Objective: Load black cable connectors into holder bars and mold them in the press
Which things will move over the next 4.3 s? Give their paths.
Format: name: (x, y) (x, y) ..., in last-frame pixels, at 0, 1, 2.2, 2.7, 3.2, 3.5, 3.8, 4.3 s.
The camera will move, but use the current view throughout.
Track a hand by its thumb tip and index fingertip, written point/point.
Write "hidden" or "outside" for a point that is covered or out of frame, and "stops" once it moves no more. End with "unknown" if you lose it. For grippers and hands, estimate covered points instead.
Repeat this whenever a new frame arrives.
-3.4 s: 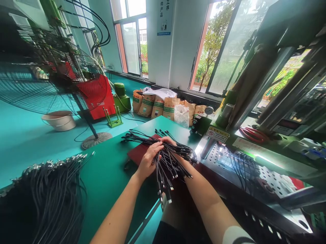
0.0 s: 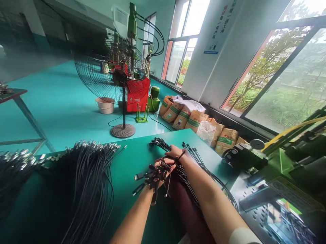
large bundle of black cables: (168, 166) (176, 167) hidden (184, 171) (183, 178) (182, 180) (183, 182) (185, 177)
left hand: (175, 165)/(176, 163) (157, 160)/(158, 159) (181, 185)/(175, 177) unknown
right hand: (165, 154)/(169, 150) (190, 155)/(191, 153) unknown

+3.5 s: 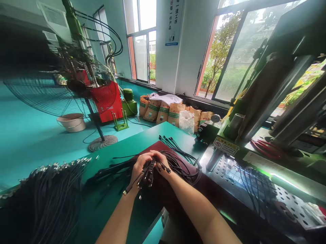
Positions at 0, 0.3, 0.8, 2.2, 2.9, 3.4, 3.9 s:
large bundle of black cables: (150, 166) (150, 167) (152, 163) (150, 162) (156, 163) (155, 166) (157, 166)
left hand: (153, 164)/(152, 161) (153, 163)/(155, 159) (150, 161)/(154, 156) (152, 157)/(156, 153) (158, 160)/(166, 157) (158, 162)/(166, 157) (156, 165)/(162, 159)

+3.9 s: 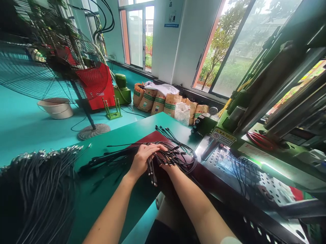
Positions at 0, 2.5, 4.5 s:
large bundle of black cables: (155, 155) (148, 149) (174, 161)
small bunch of black cables: (240, 174) (240, 174) (243, 194)
left hand: (155, 154)/(161, 149) (134, 131)/(128, 139) (241, 194)/(236, 186)
right hand: (154, 153)/(153, 150) (171, 155)/(167, 152) (244, 170)/(242, 170)

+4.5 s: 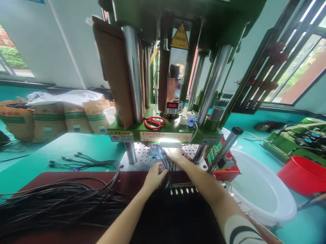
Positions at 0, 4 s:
right hand: (162, 150)/(163, 150) (196, 183)/(189, 178)

